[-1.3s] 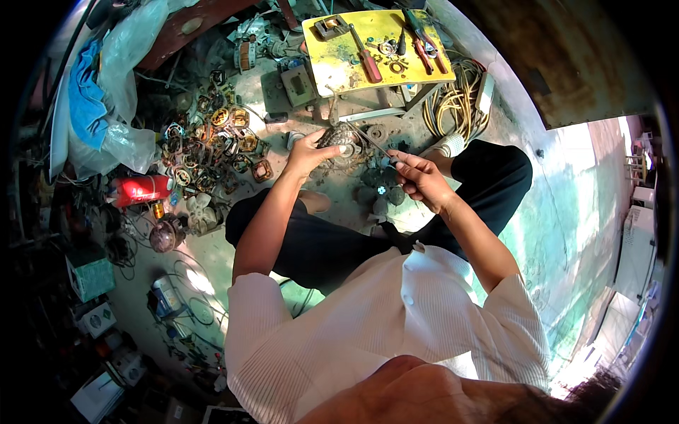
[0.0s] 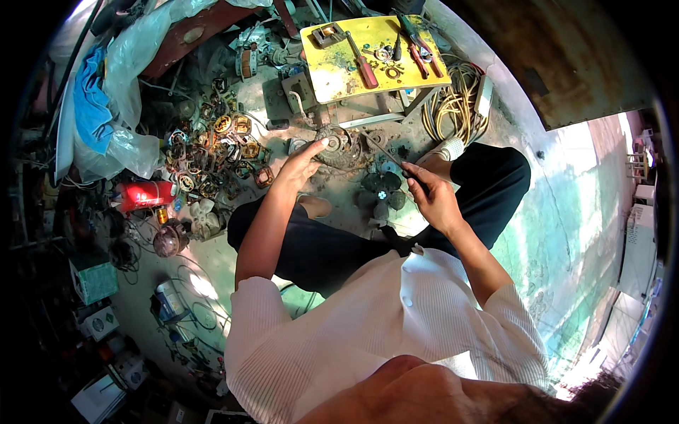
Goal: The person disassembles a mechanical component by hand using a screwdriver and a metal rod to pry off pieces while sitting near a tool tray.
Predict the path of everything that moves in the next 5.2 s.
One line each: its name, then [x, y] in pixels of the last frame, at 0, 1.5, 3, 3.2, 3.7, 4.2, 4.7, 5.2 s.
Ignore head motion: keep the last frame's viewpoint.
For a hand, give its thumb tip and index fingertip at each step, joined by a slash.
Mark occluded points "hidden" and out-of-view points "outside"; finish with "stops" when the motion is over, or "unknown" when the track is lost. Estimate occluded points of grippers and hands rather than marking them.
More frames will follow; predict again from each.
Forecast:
round metal motor housing: [341, 147] [333, 70] stops
long black-handled screwdriver: [397, 163] [390, 112] [390, 115] [389, 115] [388, 107] [388, 112] [393, 109] [402, 91]
left hand: [323, 139]/[326, 139] [341, 89]/[321, 56] [343, 87]/[321, 56] [342, 86]/[322, 55] [342, 85]/[323, 56] [342, 85]/[321, 56] [341, 88]/[320, 56] [342, 87]/[325, 55]
right hand: [409, 182]/[405, 165] [406, 135]/[403, 115] [398, 134]/[397, 116] [399, 134]/[397, 116] [398, 123]/[396, 108] [397, 127]/[392, 111] [402, 127]/[399, 109] [427, 108]/[410, 90]

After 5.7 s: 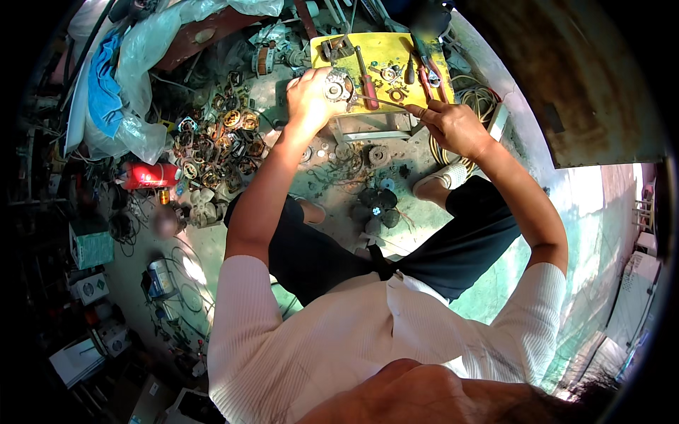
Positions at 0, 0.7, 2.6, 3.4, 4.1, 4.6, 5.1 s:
long black-handled screwdriver: [401, 107] [399, 129] [372, 145] [367, 142] stops
right hand: [430, 122]/[411, 106] [410, 148]/[407, 131] [375, 168]/[377, 148] [370, 164]/[372, 143] [363, 165]/[367, 141] [365, 157]/[367, 137] [371, 151]/[368, 133]

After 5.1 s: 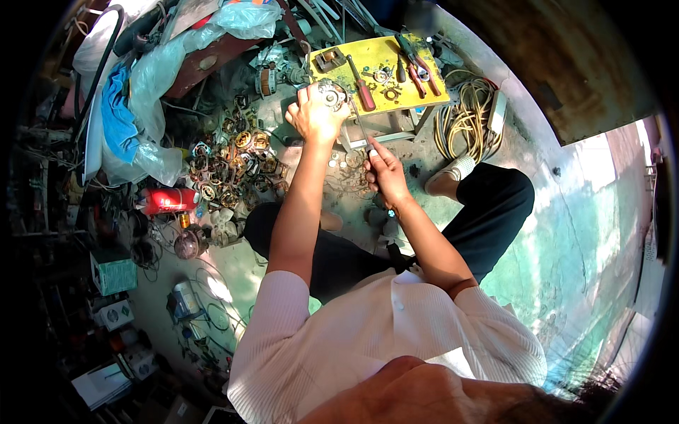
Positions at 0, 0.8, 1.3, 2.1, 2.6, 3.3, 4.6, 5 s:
long black-handled screwdriver: [367, 140] [385, 132] [390, 124] [387, 128] [388, 121] [384, 123] [385, 130] [384, 132]
left hand: [346, 108]/[321, 87] [340, 119]/[327, 83] stops
right hand: [374, 152]/[370, 136] [398, 152]/[395, 135] [408, 139]/[399, 126] [400, 142]/[390, 130] [401, 136]/[386, 120] [404, 141]/[392, 124] [399, 145]/[392, 131] [394, 147]/[390, 132]

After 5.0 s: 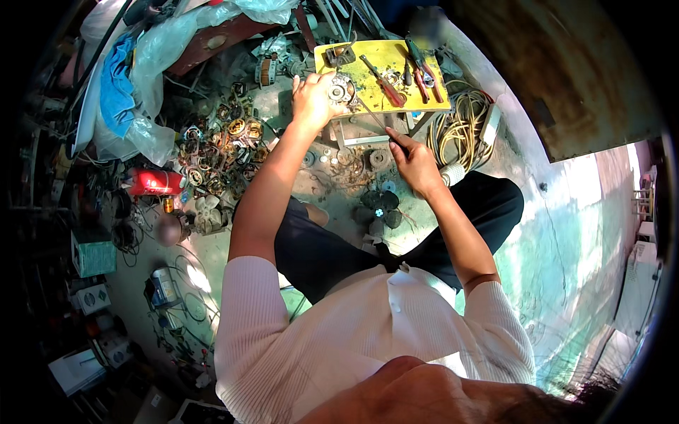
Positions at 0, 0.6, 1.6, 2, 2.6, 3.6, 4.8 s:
long black-handled screwdriver: [384, 129] [380, 132] [370, 138] [389, 125] [401, 129] [377, 149] [389, 142]
left hand: [342, 110]/[334, 74] [342, 109]/[333, 73] [341, 108]/[325, 76] [341, 107]/[318, 78] [341, 95]/[325, 75] [326, 111]/[337, 77] [331, 112]/[334, 78]
right hand: [393, 145]/[390, 130] [388, 151]/[387, 136] [375, 151]/[372, 138] [392, 142]/[388, 126] [398, 148]/[404, 128] [385, 169]/[384, 151] [399, 161]/[394, 143]

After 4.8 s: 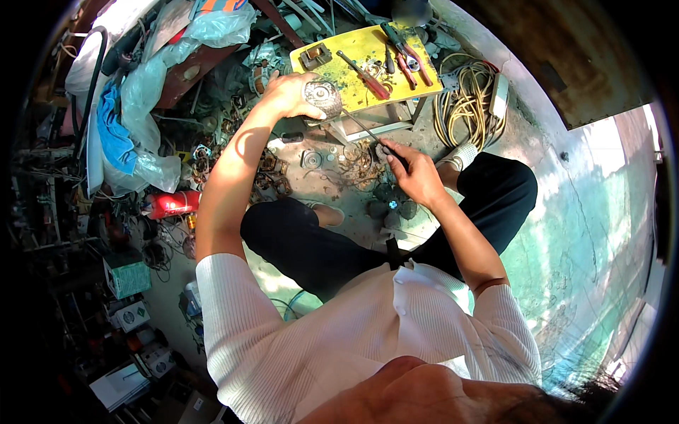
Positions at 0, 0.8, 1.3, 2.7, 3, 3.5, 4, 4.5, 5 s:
round metal motor housing: [321, 99] [322, 100] [322, 98] [320, 99] [317, 96] [322, 95] [323, 95] [324, 96] [335, 96]
long black-handled screwdriver: [378, 140] [378, 139] [382, 128] [374, 134] [377, 146] [382, 113] [378, 105] [368, 84] [372, 97]
left hand: [317, 116]/[315, 81] [318, 117]/[318, 83] [319, 118]/[317, 81] [316, 114]/[314, 81] [319, 113]/[314, 82] [321, 114]/[316, 82] [324, 115]/[316, 84] [327, 118]/[316, 83] [337, 118]/[325, 83]
right hand: [391, 158]/[384, 140] [393, 155]/[386, 139] [399, 142]/[386, 129] [385, 141]/[374, 131] [399, 159]/[385, 145] [397, 123]/[385, 109] [395, 113]/[383, 101] [381, 84]/[375, 91] [384, 100]/[380, 102]

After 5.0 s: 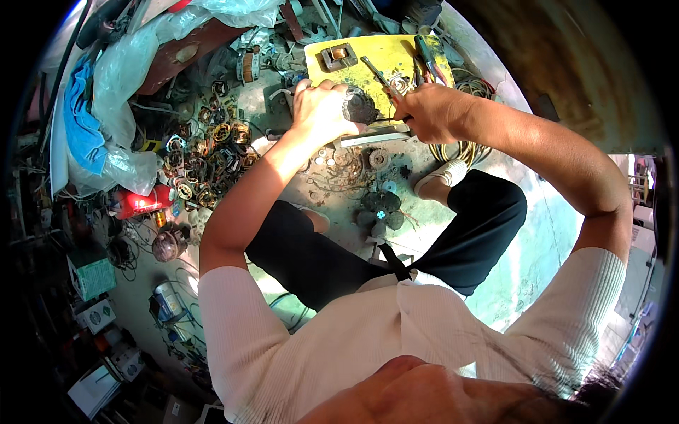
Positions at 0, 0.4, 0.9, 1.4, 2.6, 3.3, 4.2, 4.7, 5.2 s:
round metal motor housing: [354, 106] [352, 101] [352, 101] [349, 102] [339, 100] [340, 101] [334, 100] stops
long black-handled screwdriver: [403, 119] [417, 129] [431, 131] [396, 152] [402, 153] [408, 142] [400, 143] [410, 139] [406, 137]
left hand: [354, 131]/[344, 89] [352, 124]/[339, 90] [352, 124]/[340, 86] [353, 122]/[338, 86] [331, 123]/[337, 76] [330, 122]/[335, 75] [324, 116]/[335, 73] [326, 118]/[329, 73] [323, 120]/[324, 74]
right hand: [418, 125]/[409, 125] [434, 143]/[420, 130] [429, 162]/[428, 137] [401, 172]/[404, 146] [411, 173]/[409, 152] [423, 156]/[413, 138] [411, 159]/[403, 139] [431, 161]/[416, 143] [424, 154]/[413, 135]

